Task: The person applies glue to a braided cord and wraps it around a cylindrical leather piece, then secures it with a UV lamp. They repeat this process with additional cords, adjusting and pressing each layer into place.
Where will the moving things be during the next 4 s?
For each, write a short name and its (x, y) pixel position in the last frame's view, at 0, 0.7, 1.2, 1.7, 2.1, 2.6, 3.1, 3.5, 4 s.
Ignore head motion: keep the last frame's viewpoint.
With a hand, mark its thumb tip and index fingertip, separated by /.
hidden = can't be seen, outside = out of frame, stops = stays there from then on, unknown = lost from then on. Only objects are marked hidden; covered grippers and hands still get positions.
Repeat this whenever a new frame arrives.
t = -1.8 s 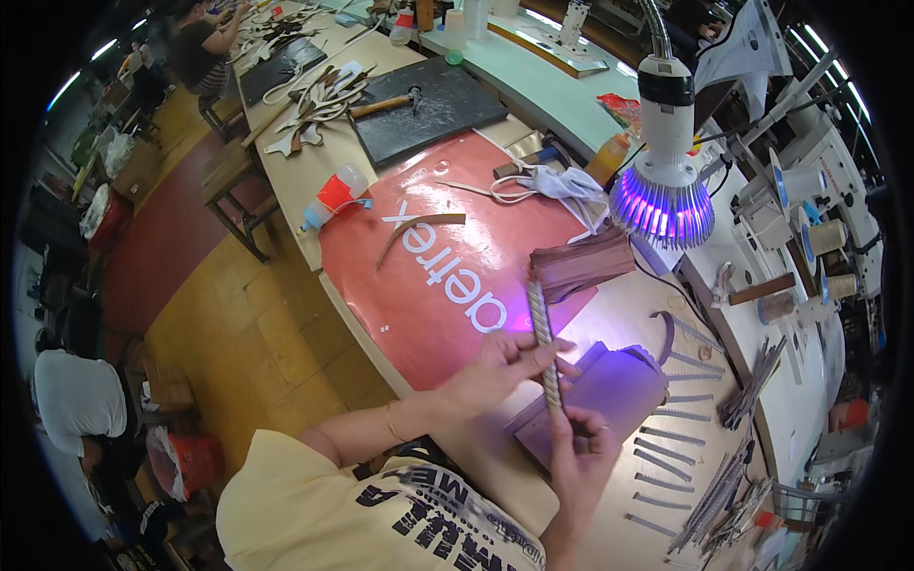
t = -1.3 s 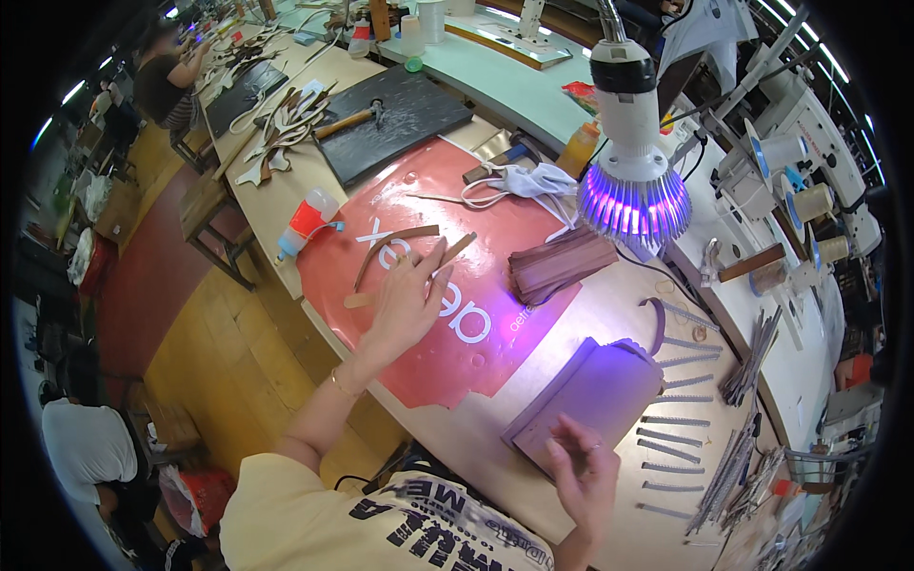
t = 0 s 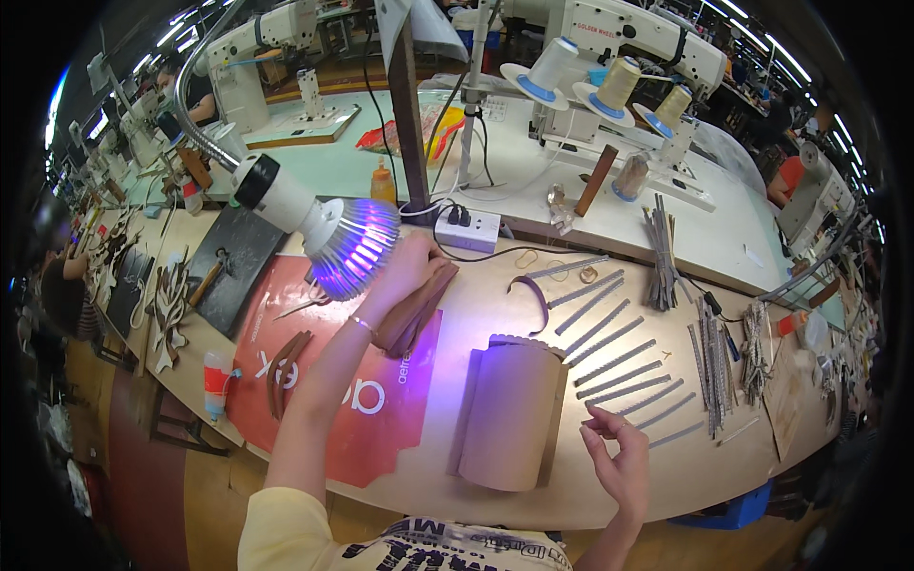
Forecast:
plain brown leather strip: hidden hidden hidden (428, 290) (420, 299) (384, 348) (436, 374) (480, 394) (534, 416)
left hand: (445, 263)/(440, 261) (435, 258)/(434, 259) (417, 269)/(418, 259) (404, 272)/(394, 255) (413, 281)/(411, 273) (347, 327)/(344, 316) (540, 407)/(535, 394) (574, 406)/(575, 399) (509, 408)/(529, 408)
right hand: (585, 430)/(591, 410) (519, 344)/(525, 322) (424, 267)/(429, 270) (431, 279)/(435, 281) (421, 287)/(422, 284) (398, 374)/(394, 331) (564, 398)/(556, 388) (593, 412)/(598, 415) (556, 411)/(553, 417)

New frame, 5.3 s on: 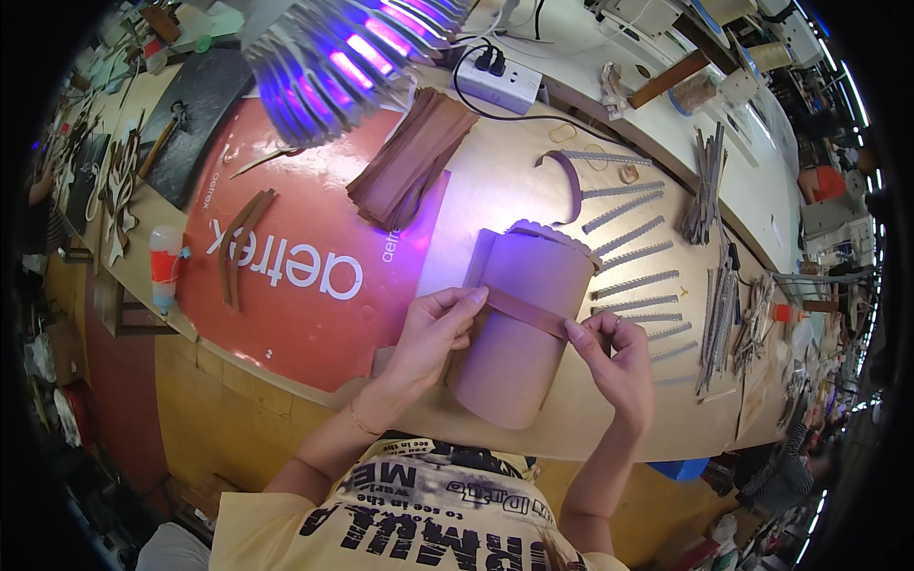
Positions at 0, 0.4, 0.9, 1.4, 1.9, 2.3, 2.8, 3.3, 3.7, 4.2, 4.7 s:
plain brown leather strip: (527, 313) (523, 315) (522, 316) (528, 315) (535, 313) (513, 303) (506, 299) (504, 297) (507, 295) (500, 295) (498, 306)
left hand: (478, 292)/(484, 305) (472, 300)/(484, 306) (461, 306)/(461, 294) (466, 324)/(484, 305) (483, 322)/(487, 305) (495, 312)/(501, 304) (492, 313)/(498, 297) (492, 308)/(497, 294) (492, 303)/(516, 296) (487, 309)/(497, 300) (451, 286)/(464, 287)
right hand: (568, 324)/(577, 343) (566, 323)/(571, 339) (565, 326)/(566, 327) (565, 327)/(569, 320) (575, 321)/(592, 303) (520, 310)/(528, 283) (512, 311)/(516, 300) (512, 310)/(513, 304) (520, 305)/(512, 309) (510, 306)/(507, 301) (526, 304)/(548, 277)

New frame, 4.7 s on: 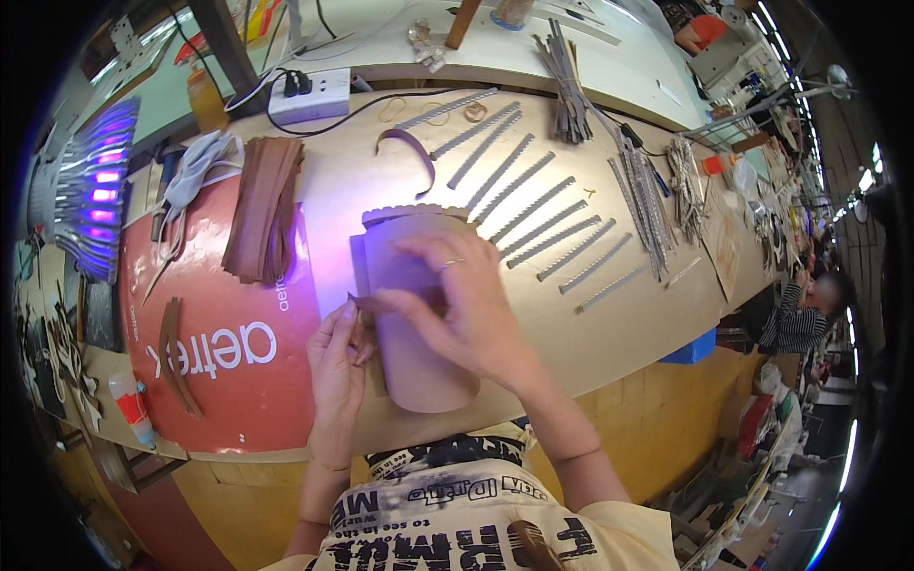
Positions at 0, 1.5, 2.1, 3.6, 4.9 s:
plain brown leather strip: (388, 303) (424, 294) (420, 288) (397, 315) (385, 309)
silver braided cord: hidden (435, 294) (355, 244) (387, 309) (393, 303)
left hand: (346, 304)/(359, 299) (398, 311)/(393, 296) (381, 301)/(365, 273) (361, 324)/(337, 284) (350, 314)/(329, 282)
right hand: (402, 290)/(411, 254) (450, 296)/(425, 270) (289, 227)/(286, 207) (382, 313)/(384, 302) (366, 305)/(372, 293)

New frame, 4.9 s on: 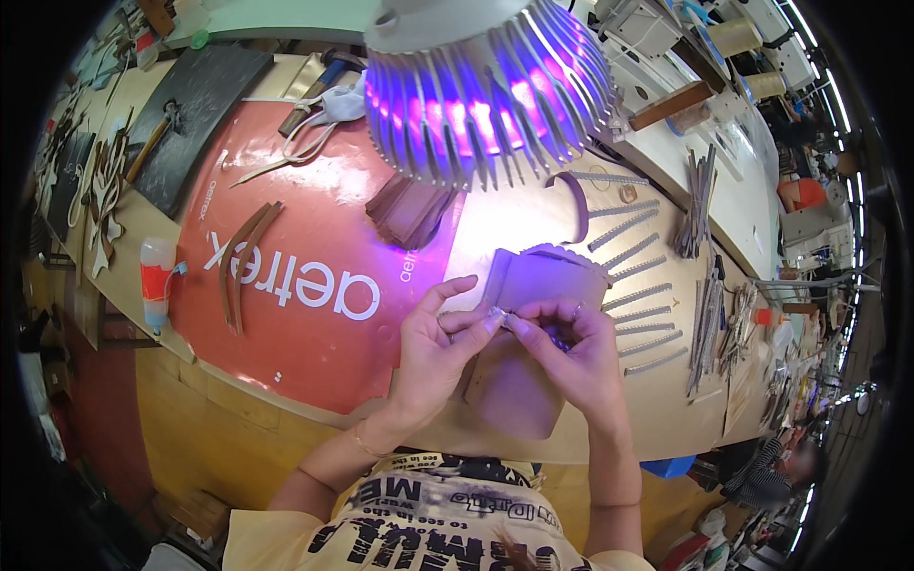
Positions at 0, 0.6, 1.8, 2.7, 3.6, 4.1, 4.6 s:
plain brown leather strip: (520, 330) (542, 336) (542, 338) (538, 337) (546, 341) (550, 346) (550, 339)
silver braided cord: (534, 330) (567, 337) (557, 336) (545, 333) (551, 336) stops
left hand: (489, 321)/(472, 279) (513, 311)/(505, 281) (503, 310)/(493, 295) (498, 309)/(487, 311) (516, 357)/(523, 309) (513, 358)/(529, 319) (517, 376)/(560, 350)
right hand: (516, 322)/(518, 312) (583, 360)/(595, 325) (581, 350)/(584, 348) (570, 336)/(579, 350) (569, 342)/(583, 357) (572, 347)/(577, 357) (583, 336)/(591, 345)

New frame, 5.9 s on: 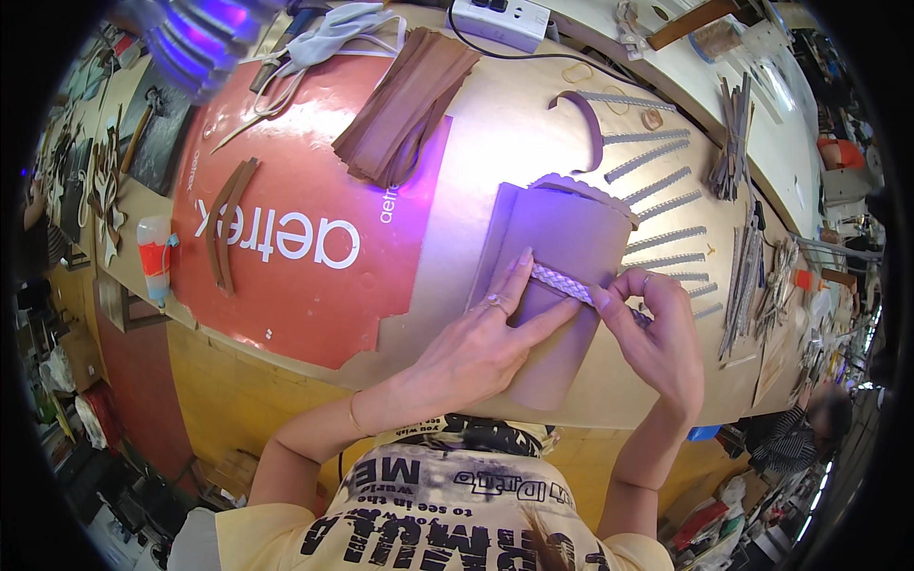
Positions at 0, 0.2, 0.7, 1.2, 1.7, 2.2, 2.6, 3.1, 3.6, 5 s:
left hand: (519, 335)/(573, 305) (510, 334)/(568, 304) (509, 333)/(564, 299) (511, 329)/(555, 281) (528, 355)/(566, 304) (545, 362)/(567, 297) (554, 368)/(572, 294) (552, 371)/(573, 300) (551, 377)/(573, 301) (532, 366)/(563, 290)
right hand: (597, 294)/(612, 306) (595, 292)/(610, 302) (592, 293)/(608, 303) (603, 305)/(605, 317) (593, 309)/(593, 322) (584, 291)/(595, 297) (603, 287)/(624, 295) (614, 304)/(630, 315) (604, 305)/(616, 317) (581, 288)/(586, 309)

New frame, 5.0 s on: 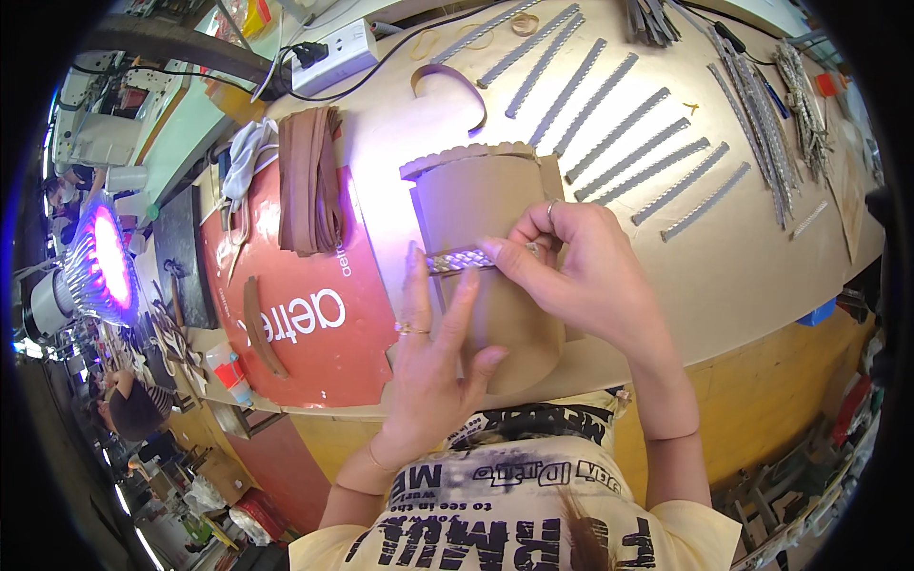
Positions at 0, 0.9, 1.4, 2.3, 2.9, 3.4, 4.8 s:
plain brown leather strip: (464, 270) (419, 256) (487, 263) (465, 268) (489, 248) (492, 265) (486, 255)
silver braided cord: (470, 258) (454, 259) (494, 253) (471, 258) (496, 256) (497, 255) (485, 246)
left hand: (502, 349)/(472, 267) (538, 341)/(511, 265) (542, 348)/(517, 264) (544, 347)/(518, 266) (546, 350)/(523, 265) (546, 353)/(523, 267) (481, 303)/(442, 248)
right hand: (496, 253)/(528, 267) (467, 265)/(500, 257) (536, 243)/(560, 249) (502, 261)/(526, 265) (536, 248)/(561, 254) (534, 244)/(553, 254) (537, 266)/(533, 226)

